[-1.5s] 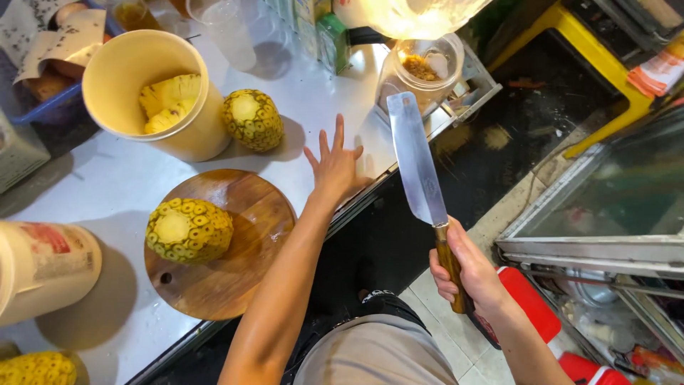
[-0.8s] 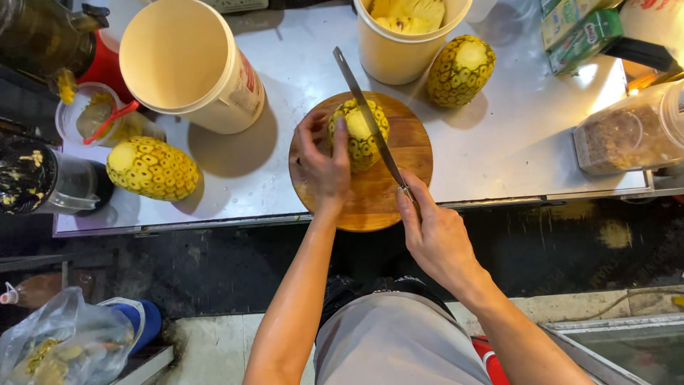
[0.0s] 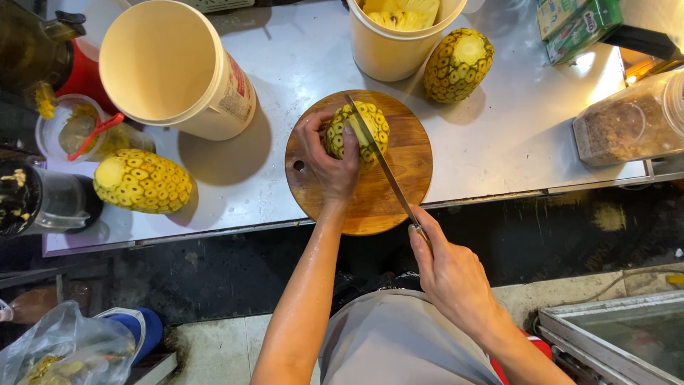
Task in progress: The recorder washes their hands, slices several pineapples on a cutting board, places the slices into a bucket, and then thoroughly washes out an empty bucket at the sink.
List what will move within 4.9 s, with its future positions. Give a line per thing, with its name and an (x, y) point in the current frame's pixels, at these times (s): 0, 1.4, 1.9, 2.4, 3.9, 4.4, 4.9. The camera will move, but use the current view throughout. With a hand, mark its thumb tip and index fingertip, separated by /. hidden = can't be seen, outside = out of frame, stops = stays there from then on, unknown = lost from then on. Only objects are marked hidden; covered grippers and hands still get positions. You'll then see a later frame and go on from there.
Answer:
large knife with wooden handle: (389, 176) (369, 173) (411, 164) (461, 153) (450, 155) stops
peeled pineapple: (358, 134) (356, 127) (358, 129) (360, 130) (290, 151) (194, 76) (244, 115)
left hand: (348, 124)/(329, 117) (368, 122)/(332, 87) unknown
right hand: (412, 235)/(414, 201) (377, 207)/(376, 187) (499, 276)/(489, 253) (492, 191)/(489, 168) (374, 140)/(395, 96) stops

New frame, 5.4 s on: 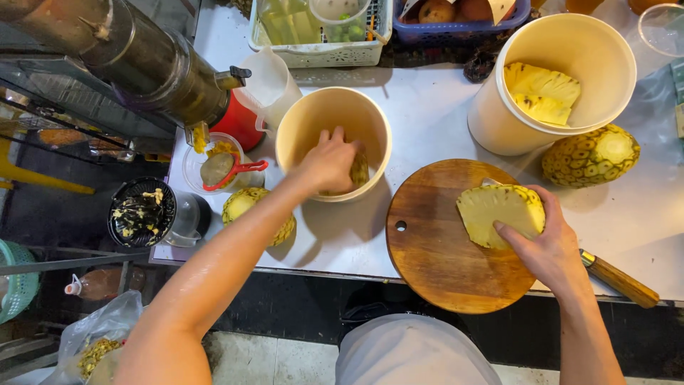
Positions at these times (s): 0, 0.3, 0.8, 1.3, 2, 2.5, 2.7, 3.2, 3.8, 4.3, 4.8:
large knife with wooden handle: (593, 264) (593, 264) (593, 264) (593, 264) (593, 264) (593, 264) (593, 264) (554, 227) (594, 242) outside outside
peeled pineapple: (357, 169) (351, 180) (339, 187) (339, 187) hidden hidden hidden hidden hidden hidden hidden
peeled pineapple half: (499, 215) (495, 214) (326, 163) (319, 169) (340, 163) stops
peeled pineapple: (590, 157) (590, 157) (590, 157) (590, 157) (590, 157) (590, 157) (590, 157) (590, 157) (590, 157) (596, 143) (605, 179)
cream plastic bucket with red label: (333, 144) (333, 144) (328, 158) (338, 156) (331, 160) (336, 154) stops
left hand: (348, 179)/(364, 150) (333, 176)/(354, 153) (277, 157)/(270, 141) (274, 159)/(272, 145) (292, 167)/(281, 146) (489, 224)/(486, 195) (522, 236)/(520, 207) (309, 237)/(266, 235) (462, 251)/(436, 198) (638, 173)/(572, 123) (628, 191)/(578, 154)
right hand: (499, 226)/(529, 189) (493, 225)/(522, 188) (355, 184)/(318, 150) (320, 170)/(318, 144) (459, 115)/(463, 102) (626, 180)/(640, 165) (610, 221)/(618, 205) (588, 272)/(596, 247) (564, 287)/(570, 282) (634, 325)/(634, 318) (662, 308)/(651, 298)

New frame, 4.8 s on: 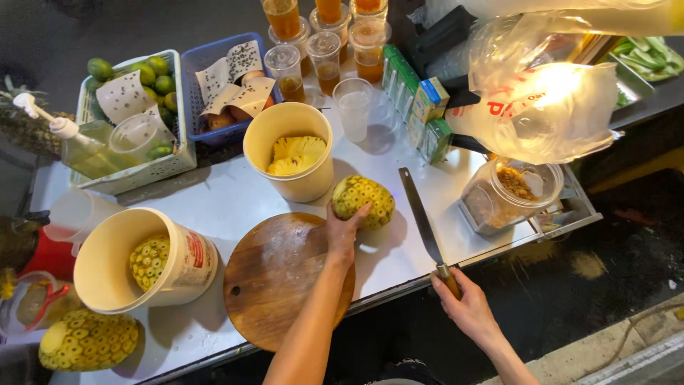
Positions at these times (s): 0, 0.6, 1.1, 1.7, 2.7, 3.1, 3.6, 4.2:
large knife with wooden handle: (427, 232) (331, 263) (283, 267) (277, 272) (287, 278) (284, 279) (293, 286) (299, 295)
peeled pineapple: (362, 202) (279, 271) (276, 269) (273, 264) (280, 267) (278, 268) (276, 264) (271, 267)
left hand: (366, 207)/(339, 191) (293, 291)/(252, 254) (263, 277)/(246, 259) (264, 274)/(255, 259) (264, 270)/(257, 255) (262, 270)/(256, 255) (260, 268)/(254, 257) (250, 274)/(245, 260)
right hand: (434, 282)/(432, 277) (342, 312)/(346, 286) (308, 330)/(310, 292) (307, 336)/(309, 304) (310, 337)/(313, 306) (307, 339)/(309, 306) (321, 346)/(321, 314) (311, 326)/(315, 306)

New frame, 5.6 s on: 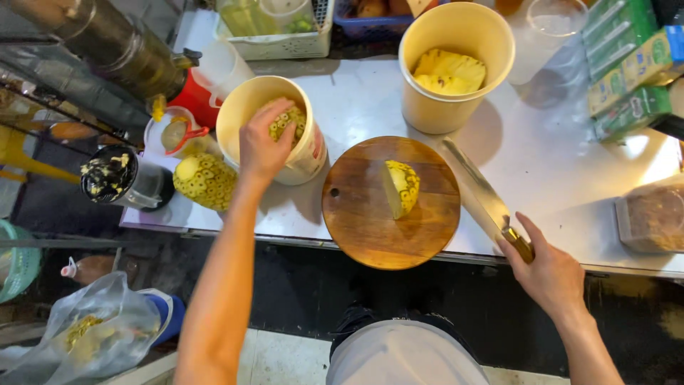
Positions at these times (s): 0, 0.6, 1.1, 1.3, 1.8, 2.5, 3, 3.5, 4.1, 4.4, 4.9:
large knife with wooden handle: (488, 200) (501, 189) (490, 189) stops
peeled pineapple half: (402, 188) (372, 196) (235, 120) (248, 142) (237, 137) stops
pineapple wedge: hidden hidden hidden hidden hidden (435, 75) (440, 68) (446, 76) (435, 73) (420, 34) (272, 99)
left hand: (298, 127)/(294, 108) (377, 195)/(353, 171) (234, 119)/(238, 77) (251, 126)/(253, 104) (259, 141)/(253, 113) (210, 115)/(201, 104) (214, 116)/(211, 109) (217, 116)/(212, 108) (214, 115)/(210, 106) (221, 118)/(214, 110) (224, 128)/(206, 121)
right hand: (504, 246)/(519, 216) (526, 233)/(542, 209) (462, 215)/(478, 191) (420, 211)/(433, 183) (418, 102)/(425, 81) (435, 91)/(444, 76) (436, 87)/(450, 57) (442, 85)/(463, 59) (431, 86)/(429, 60) (414, 63)/(424, 17) (266, 113)/(271, 78)

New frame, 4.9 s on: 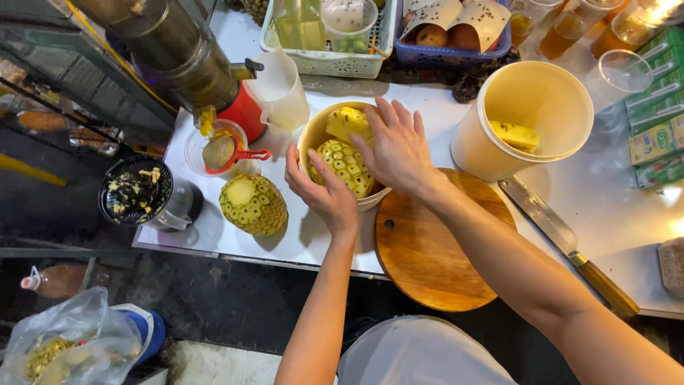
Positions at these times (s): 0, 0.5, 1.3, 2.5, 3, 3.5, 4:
cream plastic bucket with red label: (344, 156) (350, 153) (350, 155) (357, 156) (351, 155) (347, 157) (365, 151)
pineapple wedge: (349, 123) (382, 135) stops
pineapple wedge: (513, 135) (513, 135) (541, 96) (365, 149) stops
pineapple wedge: hidden hidden (514, 140) (517, 146) (521, 136) (513, 86) (344, 152)
left hand: (316, 155)/(292, 144) (311, 159)/(291, 146) (313, 158)/(296, 145) (348, 149)/(321, 130) (324, 156)/(291, 137) (302, 164)/(281, 155) (278, 120)/(310, 107)
right hand: (356, 141)/(367, 104) (509, 117)/(503, 74) (545, 121)/(559, 95) (503, 143)/(493, 130) (495, 144)/(494, 113) (526, 121)/(526, 56) (365, 138)/(328, 139)

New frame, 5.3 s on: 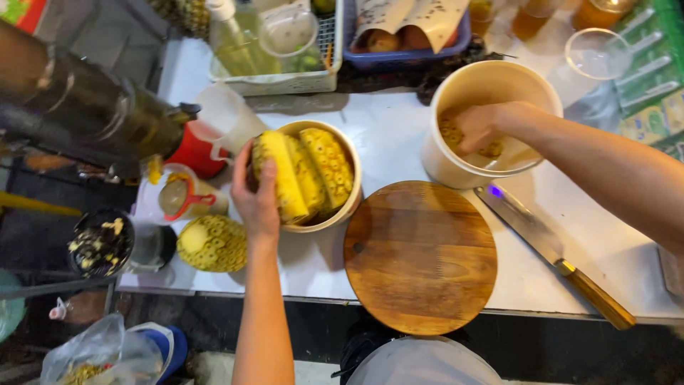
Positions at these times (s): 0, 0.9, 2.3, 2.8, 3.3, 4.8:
cream plastic bucket: (493, 123) (493, 123) (512, 124) (509, 144) (469, 129) (444, 148)
pineapple wedge: (462, 134) (483, 122) (319, 170) stops
brownish fruit piece: hidden hidden (488, 167) (490, 138) (493, 103) (285, 156)
left hand: (268, 163)/(253, 142) (219, 183)/(248, 152) (469, 160)/(437, 148) (490, 188)/(461, 177) (467, 169)/(442, 163) (294, 227)/(259, 205)
right hand: (470, 149)/(474, 135) (489, 138)/(480, 100) (506, 160)/(499, 139) (466, 180)/(471, 171) (501, 111)/(494, 77) (279, 165)/(285, 127)

